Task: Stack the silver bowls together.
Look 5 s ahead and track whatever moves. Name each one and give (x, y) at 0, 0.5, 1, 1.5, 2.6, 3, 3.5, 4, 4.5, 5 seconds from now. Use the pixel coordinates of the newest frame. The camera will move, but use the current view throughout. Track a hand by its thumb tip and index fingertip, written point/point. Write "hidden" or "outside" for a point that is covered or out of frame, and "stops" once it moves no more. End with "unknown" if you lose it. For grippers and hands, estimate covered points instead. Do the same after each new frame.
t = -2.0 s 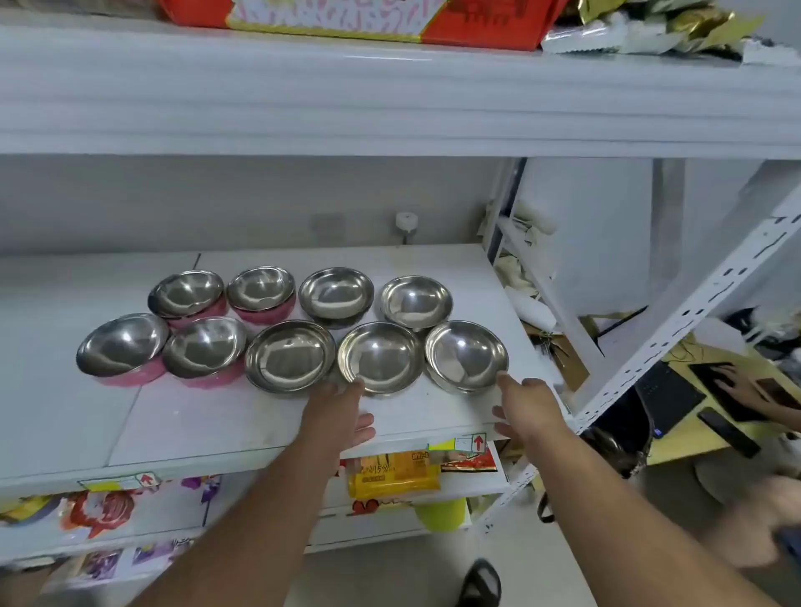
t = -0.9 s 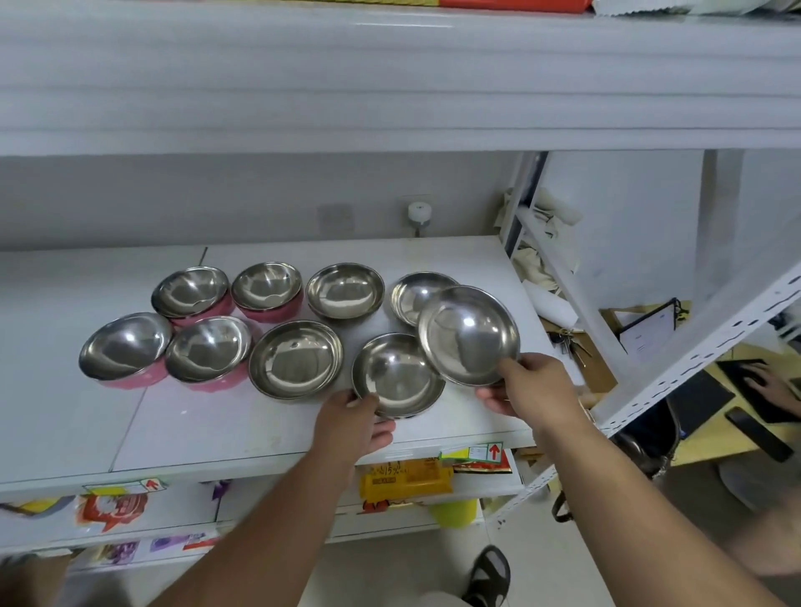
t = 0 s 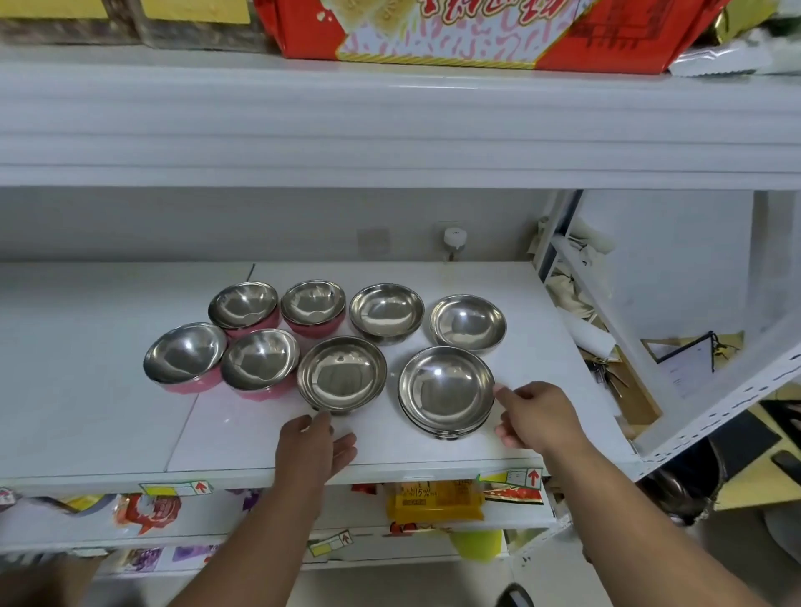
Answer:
silver steel bowl: (342, 374) (343, 373) (341, 374) (344, 355) (444, 384) (446, 417) stops
silver steel bowl: (467, 323) (467, 323) (468, 320) (490, 308) (504, 327) (457, 354) (448, 385) stops
left hand: (328, 413)/(321, 413) (333, 398)/(337, 400) (335, 405)/(337, 400) (331, 381)/(324, 373) (405, 378)/(406, 394) (392, 377)/(393, 389) (374, 380)/(379, 384) (360, 335)/(362, 336) (358, 316)/(366, 317) (367, 311)/(376, 313)
right hand: (499, 387)/(504, 410) (510, 341)/(512, 360) (491, 343)/(482, 347) (510, 334)/(501, 343) (550, 360)/(535, 368) (497, 377)/(493, 387) (511, 372)/(513, 394) (484, 302)/(484, 327) (442, 296)/(433, 304) (434, 286)/(425, 295)

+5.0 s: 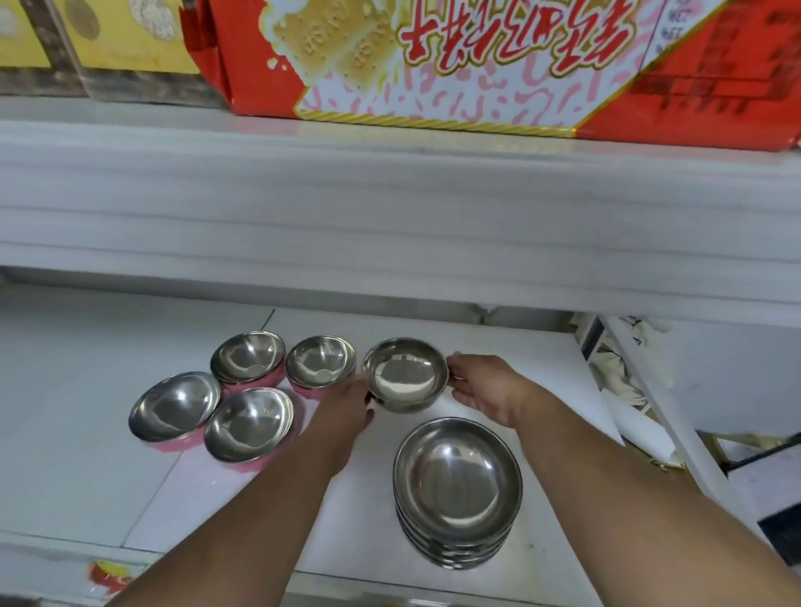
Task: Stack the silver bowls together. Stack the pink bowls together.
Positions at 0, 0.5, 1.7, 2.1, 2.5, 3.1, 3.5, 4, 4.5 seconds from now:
silver steel bowl: (405, 373) (444, 370) (456, 468) stops
left hand: (372, 382)/(384, 383) (374, 377)/(406, 381) (387, 487)/(388, 446) (343, 539)/(328, 456) outside/(217, 573) outside/(31, 548) (15, 594)/(40, 511) (68, 508)/(74, 451) (102, 445)/(96, 418)
right hand: (452, 360)/(441, 370) (521, 358)/(491, 383) (536, 511)/(538, 477) outside/(363, 529) outside/(316, 583) outside/(192, 548) (108, 603)/(187, 521) (193, 512)/(234, 468) (227, 467)/(283, 437)

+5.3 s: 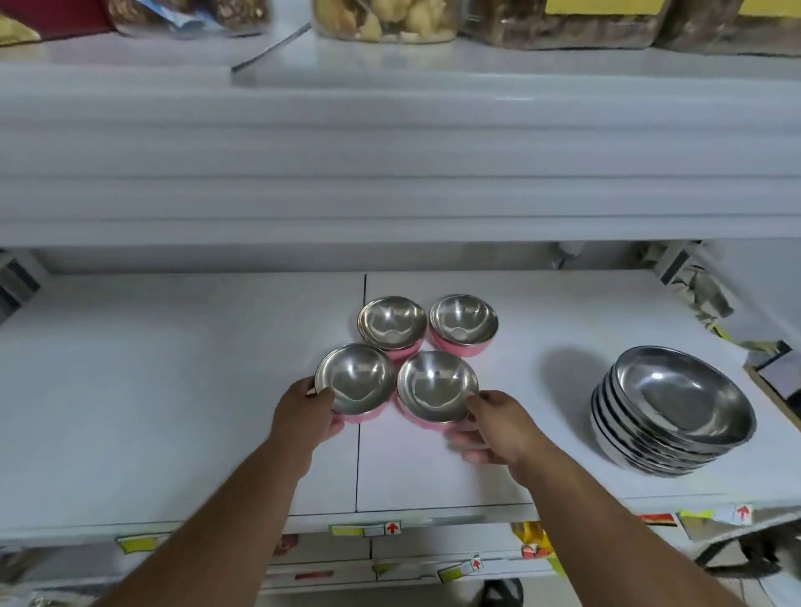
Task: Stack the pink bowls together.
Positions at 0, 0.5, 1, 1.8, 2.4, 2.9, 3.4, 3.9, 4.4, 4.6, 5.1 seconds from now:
pink bowl with steel lining: (354, 382) (367, 401) (417, 433) (426, 448) stops
pink bowl with steel lining: (437, 388) (460, 374) (441, 378) (423, 422) stops
pink bowl with steel lining: (392, 324) (392, 324) (392, 324) (392, 324) (393, 326) (374, 320) (415, 357) (427, 393) (426, 424) stops
pink bowl with steel lining: (463, 323) (463, 323) (463, 323) (463, 323) (462, 322) (472, 317) (519, 313) (470, 336) (433, 371) stops
left hand: (327, 399)/(334, 384) (336, 417)/(345, 399) (390, 417)/(404, 409) (359, 357)/(357, 348) (380, 347)/(382, 339) (352, 339)/(353, 329) (376, 369)/(383, 368) (393, 376)/(393, 391) (379, 376)/(391, 391) (377, 375)/(389, 394) (371, 384)/(386, 383)
right hand: (473, 403)/(460, 414) (490, 395)/(474, 404) (476, 404)/(465, 411) (481, 350)/(488, 355) (483, 336)/(475, 349) (489, 344)/(475, 352) (546, 344)/(533, 354) (520, 358)/(506, 369) (481, 385)/(474, 399) (482, 379)/(479, 398) (489, 371)/(499, 412)

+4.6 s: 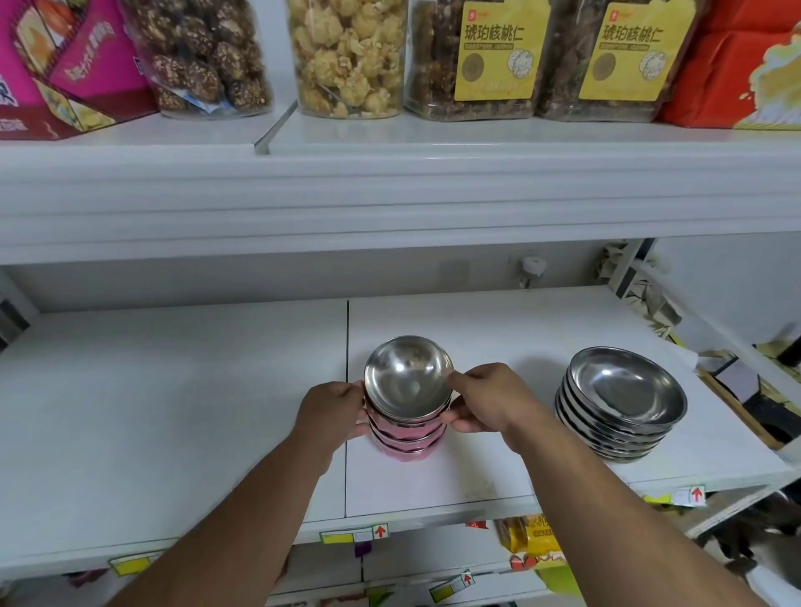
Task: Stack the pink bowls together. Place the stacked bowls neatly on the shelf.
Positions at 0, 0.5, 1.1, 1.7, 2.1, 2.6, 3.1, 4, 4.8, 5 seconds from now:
pink bowl with steel lining: (407, 453) (407, 453) (407, 453) (407, 453) (407, 453) (373, 434) (307, 438) (305, 397) (301, 374) (301, 374)
pink bowl with steel lining: (407, 442) (407, 442) (407, 442) (407, 442) (407, 442) (376, 424) (310, 428) (304, 387) (298, 360) (298, 360)
pink bowl with steel lining: (407, 429) (407, 429) (407, 429) (407, 429) (407, 429) (373, 411) (300, 414) (298, 373) (295, 347) (295, 347)
pink bowl with steel lining: (409, 378) (409, 379) (409, 379) (409, 379) (409, 379) (371, 361) (295, 365) (293, 330) (289, 312) (289, 312)
left hand: (360, 384)/(371, 399) (355, 391)/(369, 390) (353, 404)/(344, 373) (381, 416)/(353, 394) (351, 392)/(350, 407) (320, 369)/(346, 373) (246, 373)/(273, 376) (261, 368)/(274, 364) (297, 411)/(285, 384) (327, 421)/(315, 384)
right hand: (452, 379)/(452, 398) (458, 372)/(469, 409) (480, 402)/(480, 390) (526, 414)/(519, 380) (467, 387)/(455, 403) (412, 362)/(386, 374) (339, 369)/(311, 381) (329, 369)/(303, 377) (337, 397)/(353, 372) (355, 419)/(370, 385)

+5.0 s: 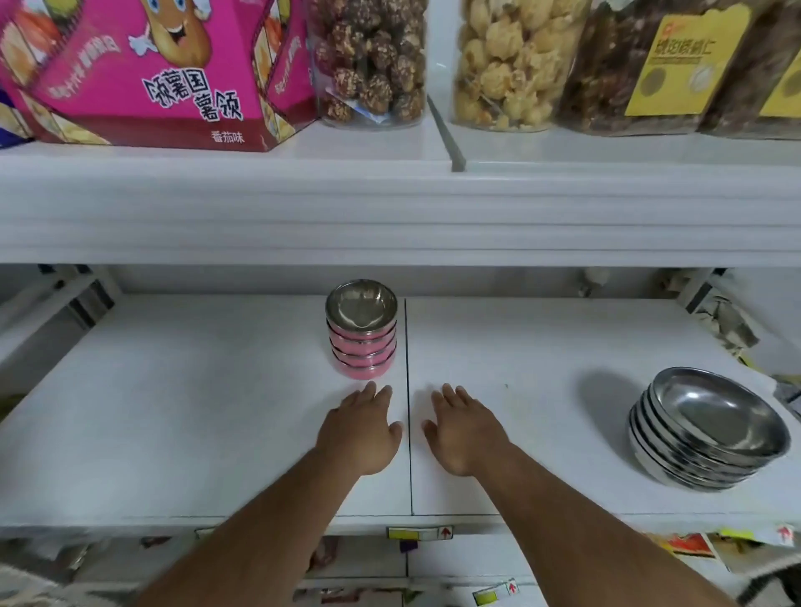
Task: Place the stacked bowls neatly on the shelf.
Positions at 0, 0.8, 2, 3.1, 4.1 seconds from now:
silver steel bowl: (683, 482) (683, 482) (686, 482) (478, 464) (461, 460)
silver steel bowl: (691, 473) (691, 473) (693, 475) (480, 457) (463, 453)
silver steel bowl: (698, 464) (698, 464) (701, 467) (482, 448) (464, 444)
silver steel bowl: (706, 454) (706, 454) (708, 459) (483, 440) (466, 436)
silver steel bowl: (718, 414) (718, 414) (707, 411) (484, 393) (468, 392)
left hand: (400, 419)/(386, 382) (598, 547)/(553, 485) (680, 424)/(687, 425) (435, 404)/(447, 399) (422, 434)/(425, 419)
right hand: (426, 420)/(439, 387) (634, 539)/(622, 483) (781, 419)/(725, 428) (539, 398)/(506, 404) (517, 434)/(495, 423)

